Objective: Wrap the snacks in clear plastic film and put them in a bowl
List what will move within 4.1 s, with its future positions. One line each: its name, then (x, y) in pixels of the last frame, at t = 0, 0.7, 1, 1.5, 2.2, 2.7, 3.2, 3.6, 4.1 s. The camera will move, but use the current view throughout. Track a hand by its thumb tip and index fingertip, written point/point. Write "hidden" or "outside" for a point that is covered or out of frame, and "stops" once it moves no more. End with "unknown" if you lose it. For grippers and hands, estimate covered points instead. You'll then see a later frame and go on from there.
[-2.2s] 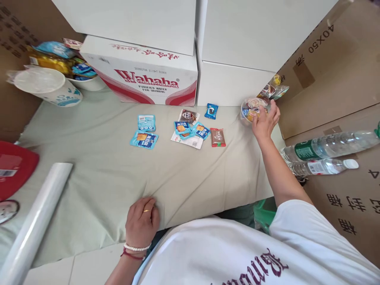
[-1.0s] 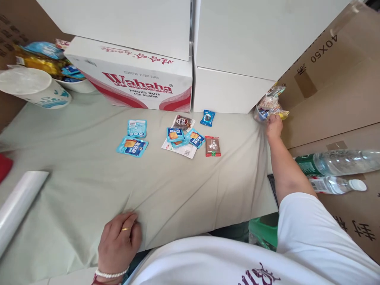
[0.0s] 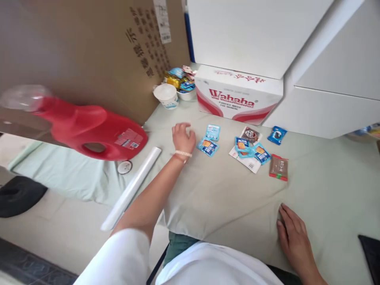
white square bowl: (187, 93) (185, 98) (179, 120) (227, 158) (267, 205) (323, 163) stops
white paper cup with teal print: (167, 96) (167, 96) (167, 96) (167, 96) (167, 96) (162, 123) (224, 190) (226, 193) (228, 190)
bunch of assorted snack packets: (180, 78) (179, 85) (179, 108) (215, 140) (237, 142) stops
crumpled wad of plastic film: (164, 91) (164, 91) (164, 91) (164, 91) (164, 91) (159, 120) (224, 190) (225, 187) (293, 143)
left hand: (189, 131)/(190, 128) (195, 102)/(190, 97) (191, 134)/(192, 123) (215, 160)/(209, 158) (239, 194)/(233, 194) (169, 135)/(164, 129) (212, 206)/(217, 207) (212, 211)/(222, 206) (215, 210)/(235, 210)
right hand: (279, 224)/(277, 209) (279, 221)/(278, 208) (279, 221)/(278, 209) (279, 220)/(277, 209) (300, 229)/(287, 205) (319, 179)/(314, 176) (247, 206)/(241, 197) (223, 197)/(221, 192) (298, 156)/(302, 139)

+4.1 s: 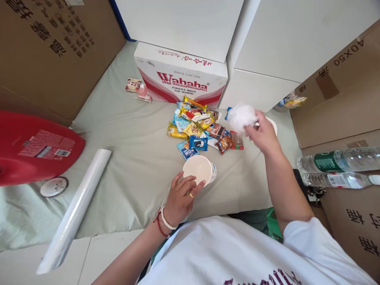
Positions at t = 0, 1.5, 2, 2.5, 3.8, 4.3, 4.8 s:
white paper cup with teal print: (199, 171) (310, 80) hidden hidden hidden hidden hidden
clear plastic film sheet: hidden hidden hidden hidden (254, 130) (231, 189) (228, 191)
red and white snack packet: (134, 85) (134, 85) (134, 85) (133, 86) (170, 126) stops
pink snack packet: (144, 93) (144, 93) (144, 93) (147, 100) (181, 132) stops
left hand: (190, 190)/(206, 182) (174, 190)/(179, 175) (125, 108)/(125, 103) (147, 93)/(145, 89) (161, 199)/(163, 195) (232, 197)/(228, 181) (225, 203)/(217, 198)
right hand: (245, 126)/(246, 113) (308, 84)/(314, 80) (270, 172)/(268, 169) unknown

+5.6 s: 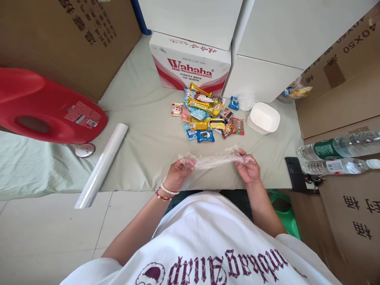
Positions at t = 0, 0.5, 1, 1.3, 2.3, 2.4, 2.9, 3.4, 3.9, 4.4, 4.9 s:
clear plastic film sheet: (216, 161) (213, 158) (217, 157) (214, 161) (215, 168) (214, 166) (217, 165) (218, 164) (215, 165) (214, 169) (216, 172)
yellow snack packet: (216, 109) (216, 109) (216, 109) (216, 109) (216, 109) (216, 109) (216, 109) (216, 109) (224, 107) (212, 158) (222, 152)
left hand: (196, 167)/(192, 164) (195, 173)/(200, 170) (209, 167)/(202, 158) (201, 153)/(200, 158) (206, 154)/(202, 158) (197, 149)/(195, 156) (200, 167)/(202, 157) (198, 177)/(198, 157) (199, 179)/(198, 157) (199, 178)/(195, 154) (199, 172)/(196, 154)
right hand: (241, 160)/(244, 162) (224, 161)/(221, 159) (213, 161)/(210, 161) (226, 164)/(225, 164) (235, 166)/(232, 166) (237, 167)/(234, 167) (237, 166)/(234, 165) (233, 122)/(233, 126) (223, 110)/(229, 102) (216, 163)/(216, 150) (228, 155)/(224, 149)

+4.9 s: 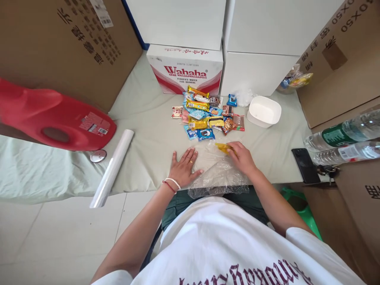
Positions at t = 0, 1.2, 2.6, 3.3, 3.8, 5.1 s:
yellow snack packet: (223, 148) (216, 163) (216, 163) (216, 163) (210, 163) (212, 165)
red and white snack packet: (178, 112) (178, 112) (175, 111) (216, 159) (212, 157) (210, 156)
left hand: (201, 169)/(198, 152) (202, 171)/(197, 152) (202, 171)/(197, 152) (203, 172)/(197, 150) (203, 171)/(197, 151) (182, 184)/(193, 168)
right hand: (228, 150)/(224, 145) (213, 129)/(214, 118) (169, 113)/(177, 112) (222, 153)/(219, 151) (214, 167)/(214, 153) (229, 194)/(222, 180)

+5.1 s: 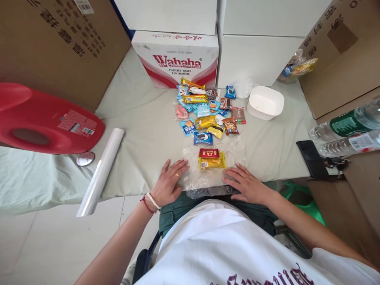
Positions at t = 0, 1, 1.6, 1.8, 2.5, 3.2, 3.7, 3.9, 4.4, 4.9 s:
clear plastic film sheet: (213, 168) (212, 157) (213, 158) (210, 159) (208, 161) (222, 163) (218, 162) (217, 162) (206, 159) (208, 154)
left hand: (179, 185)/(191, 166) (190, 171)/(194, 161) (207, 163)/(209, 156) (205, 163)/(208, 159) (197, 158)/(194, 163) (213, 172)/(214, 158) (213, 173)/(216, 158) (213, 173)/(216, 159) (211, 177)/(214, 165) (178, 185)/(183, 186)
right hand: (231, 193)/(223, 179) (211, 143)/(210, 141) (211, 142)/(210, 145) (212, 162)/(209, 161) (212, 170)/(205, 168) (250, 163)/(245, 160) (231, 164)/(231, 163) (233, 159)/(232, 159) (193, 155)/(198, 153) (201, 162)/(197, 156)

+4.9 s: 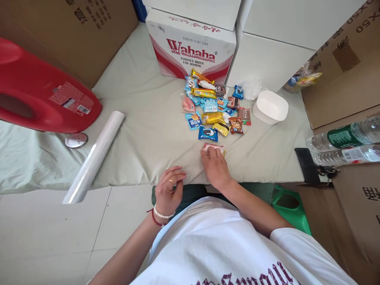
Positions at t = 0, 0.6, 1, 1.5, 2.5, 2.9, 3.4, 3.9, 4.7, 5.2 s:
crumpled wad of plastic film: (252, 89) (252, 89) (252, 89) (252, 89) (252, 89) (252, 89) (231, 90) (245, 81) (250, 89) (249, 87)
clear plastic film sheet: (213, 150) (219, 162) (264, 128) (260, 107) (264, 105) (267, 103) (267, 103) (267, 103) (267, 103) hidden
yellow snack packet: hidden (219, 163) (267, 129) (260, 107) (264, 104) (267, 102) (267, 102) (267, 102) (267, 102) hidden
red and white snack packet: (213, 147) (218, 155) (257, 124) hidden hidden hidden hidden hidden hidden hidden
clear plastic film sheet: hidden hidden hidden hidden (253, 105) (217, 157) (186, 163) (189, 155) (218, 161) (207, 165)
left hand: (181, 178)/(187, 180) (222, 160)/(216, 154) (204, 157)/(202, 152) (189, 165)/(192, 163) (198, 158)/(198, 157) (222, 152)/(217, 147) (185, 158)/(184, 157) (186, 152)/(182, 148) (206, 159)/(199, 161) (191, 163)/(185, 163)
right hand: (205, 158)/(201, 151) (227, 158)/(220, 153) (274, 121)/(274, 118) (260, 104)/(261, 104) (269, 102)/(271, 103) (236, 150)/(234, 153) (241, 95)/(241, 91) (248, 82)/(249, 81) (234, 153)/(233, 153) (251, 90)/(256, 83)

